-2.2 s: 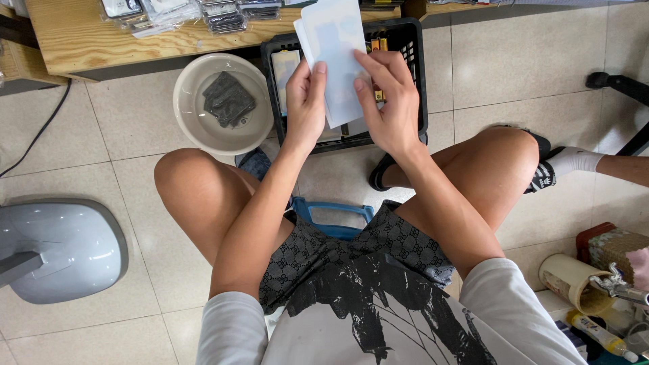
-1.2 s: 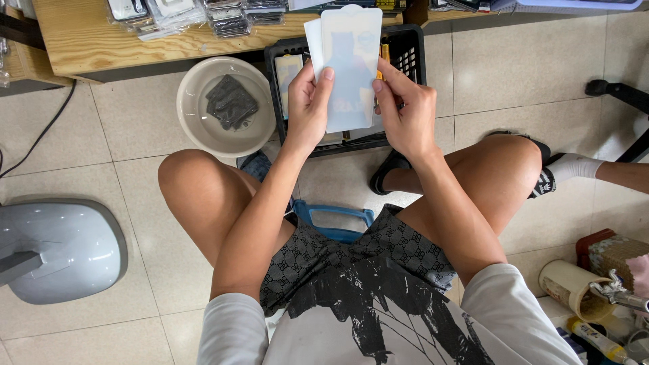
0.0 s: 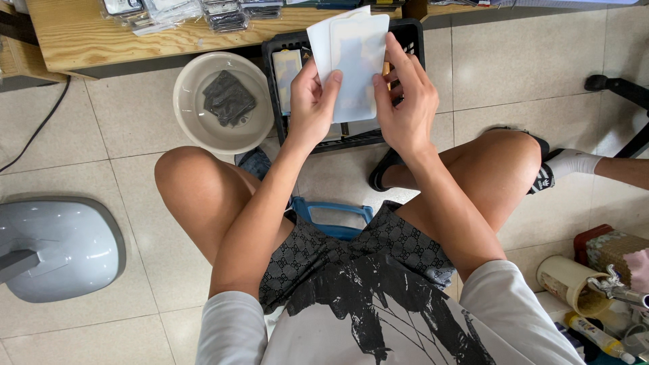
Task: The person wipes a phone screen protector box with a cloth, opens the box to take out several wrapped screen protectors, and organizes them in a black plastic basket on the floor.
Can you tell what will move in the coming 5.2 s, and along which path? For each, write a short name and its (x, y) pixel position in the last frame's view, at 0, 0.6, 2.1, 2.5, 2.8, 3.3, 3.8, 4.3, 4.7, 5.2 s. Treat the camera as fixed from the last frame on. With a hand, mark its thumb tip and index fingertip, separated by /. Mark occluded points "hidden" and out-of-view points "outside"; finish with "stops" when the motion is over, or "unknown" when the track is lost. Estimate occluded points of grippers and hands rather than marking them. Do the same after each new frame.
yellow tiger-print screen protector: (358, 69) (386, 75) (486, 59) (483, 61) (479, 62) (449, 64) (419, 72) (369, 115) (362, 114) (322, 59)
translucent white sleeve: (322, 53) (352, 92) (377, 122) (376, 121) (376, 122) (378, 139) (373, 133) (368, 119) (362, 117) (322, 61)
left hand: (339, 72)/(344, 54) (370, 93)/(364, 80) (379, 122)/(376, 122) (379, 120)/(375, 123) (379, 121)/(375, 125) (387, 134)/(393, 131) (384, 124)/(364, 134) (372, 103)/(374, 110) (367, 95)/(371, 96) (280, 51)/(263, 37)
right hand: (381, 76)/(390, 37) (373, 84)/(404, 32) (535, 46)/(477, 14) (538, 45)/(475, 15) (529, 44)/(468, 16) (493, 52)/(429, 25) (494, 42)/(451, 17) (425, 63)/(363, 68) (393, 75)/(363, 60) (343, 76)/(343, 82)

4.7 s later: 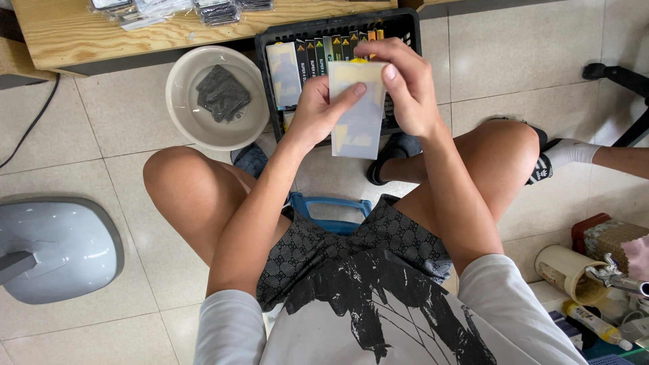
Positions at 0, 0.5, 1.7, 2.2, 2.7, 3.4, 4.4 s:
yellow tiger-print screen protector: (357, 107) (314, 52) (281, 70) stops
translucent white sleeve: (357, 111) (314, 54) (281, 70) stops
yellow tiger-print screen protector: (300, 121) (300, 121) (300, 121) (300, 121) (295, 124) (297, 122) (332, 60)
translucent white sleeve: (300, 121) (300, 121) (300, 121) (300, 121) (295, 124) (297, 122) (332, 60)
left hand: (362, 88)/(366, 89) (272, 43)/(254, 29) (377, 118)/(380, 117) (386, 123)/(387, 119) (386, 124)/(389, 120) (388, 124)/(389, 116) (359, 83)/(315, 36)
right hand: (388, 67)/(357, 51) (338, 69)/(337, 74) (296, 83)/(300, 77) (301, 135)/(309, 113) (309, 128)/(313, 117) (320, 123)/(323, 129) (373, 86)/(368, 83)

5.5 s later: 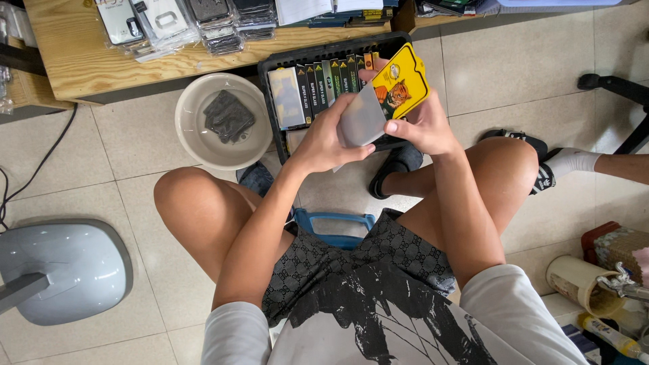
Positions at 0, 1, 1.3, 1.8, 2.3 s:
yellow tiger-print screen protector: (391, 93) (359, 105) (353, 103) stops
translucent white sleeve: (361, 122) (326, 72) (319, 72) stops
left hand: (374, 149)/(363, 103) (329, 84)/(337, 103) (328, 83)/(334, 107) (330, 84)/(333, 103) (332, 88)/(335, 105)
right hand: (387, 127)/(376, 66) (385, 80)/(328, 89) (381, 78)/(330, 100) (375, 81)/(326, 92) (377, 81)/(326, 95)

